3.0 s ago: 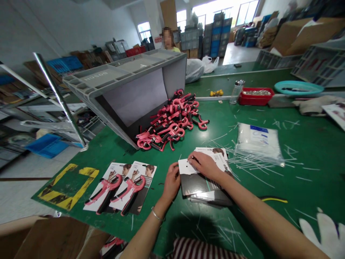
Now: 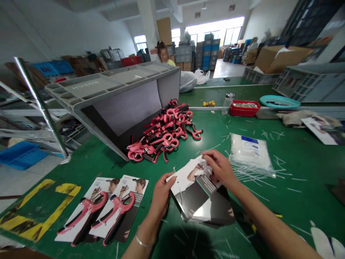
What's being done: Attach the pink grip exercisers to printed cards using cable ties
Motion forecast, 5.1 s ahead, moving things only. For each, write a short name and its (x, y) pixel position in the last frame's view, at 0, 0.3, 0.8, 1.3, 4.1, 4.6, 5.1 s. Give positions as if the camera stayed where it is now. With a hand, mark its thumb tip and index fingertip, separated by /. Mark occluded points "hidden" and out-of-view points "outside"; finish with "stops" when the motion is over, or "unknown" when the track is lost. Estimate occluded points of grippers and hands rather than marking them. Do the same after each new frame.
printed backing card: (193, 187) (205, 181) (205, 183) (205, 184) (207, 194) (205, 187) (206, 189)
pink grip exerciser: (195, 132) (195, 131) (196, 133) (194, 134) hidden (206, 183) (207, 180)
white cable tie: (179, 189) (202, 199) (206, 202) (205, 202) (203, 212) (203, 212) hidden
left hand: (177, 177)/(177, 175) (191, 189)/(190, 184) (195, 197)/(187, 185) (188, 203)/(185, 190) (192, 177)/(194, 171) (204, 170)/(205, 168) (205, 174)/(207, 175)
right hand: (206, 155)/(202, 155) (195, 141)/(193, 136) (199, 144)/(199, 141) (193, 140)/(194, 136) unknown

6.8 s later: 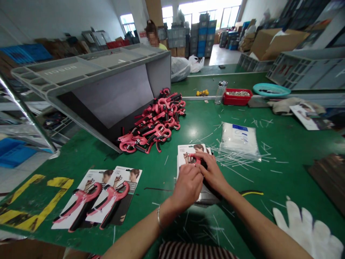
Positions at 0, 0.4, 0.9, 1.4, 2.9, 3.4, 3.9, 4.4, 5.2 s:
printed backing card: (193, 167) (193, 171) (192, 173) (191, 174) (197, 171) (196, 170) (194, 163) (189, 159) (189, 163)
pink grip exerciser: (196, 163) (189, 172) (189, 175) (189, 179) (200, 170) (199, 169) (194, 159) (188, 158) (191, 161)
left hand: (201, 175)/(202, 177) (195, 192)/(187, 181) unknown
right hand: (197, 163)/(193, 155) (202, 182)/(198, 177) unknown

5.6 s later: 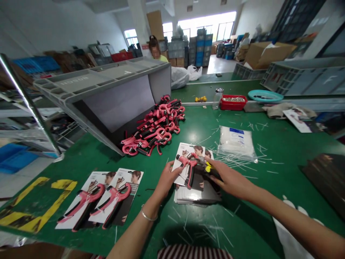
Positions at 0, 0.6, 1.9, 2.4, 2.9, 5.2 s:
printed backing card: (189, 166) (187, 165) (160, 158) (114, 198) (85, 189) hidden
pink grip exerciser: (189, 165) (186, 164) (159, 159) (114, 199) (81, 190) hidden
yellow-handled cutting pliers: (211, 170) (202, 167) (202, 198) (235, 193) stops
left hand: (183, 167)/(180, 162) (182, 166)/(179, 162) (156, 169)/(155, 163) (142, 198)/(141, 186) (137, 178)/(138, 173) unknown
right hand: (212, 176)/(204, 160) (209, 169)/(196, 157) (207, 203)/(198, 189) (231, 200)/(234, 187) (240, 175)/(241, 176) (179, 167)/(176, 165)

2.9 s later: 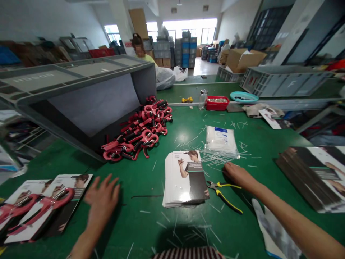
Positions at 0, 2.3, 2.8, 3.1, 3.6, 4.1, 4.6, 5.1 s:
printed backing card: (189, 176) hidden (162, 177) (165, 177) (164, 175) (162, 173) (168, 174) (166, 169)
white cable tie: hidden (171, 169) (167, 167) (168, 166) (163, 172) hidden hidden hidden
right hand: (226, 171)/(226, 172) (166, 169)/(163, 168) (164, 170)/(162, 171) (167, 168)/(165, 168) (167, 172)/(161, 173) (163, 173)/(164, 172) (194, 145)/(193, 147) (195, 135)/(196, 136)

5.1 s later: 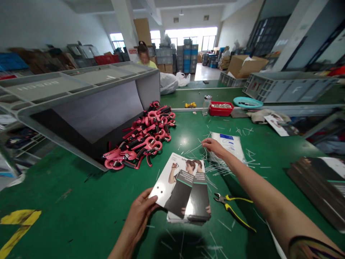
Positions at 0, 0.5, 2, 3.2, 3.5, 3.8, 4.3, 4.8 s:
printed backing card: (172, 184) (190, 197) (181, 199) (181, 195) (182, 197) (182, 197) (181, 199) (184, 192)
white cable tie: (196, 148) (205, 156) (181, 174) (169, 175) (171, 175) (171, 175) (170, 180) (184, 167)
left hand: (158, 196)/(158, 188) (168, 180)/(170, 178) (163, 185)/(165, 183) (162, 179)/(166, 177) (169, 188)/(170, 182) (168, 188)/(169, 184) (164, 209)/(168, 207) (168, 187)/(169, 187)
right hand: (200, 144)/(201, 144) (210, 150)/(209, 153) (180, 173)/(180, 175) (169, 175)/(170, 176) (171, 178)/(170, 180) (172, 180)/(169, 181) (170, 180)/(167, 182) (183, 168)/(181, 167)

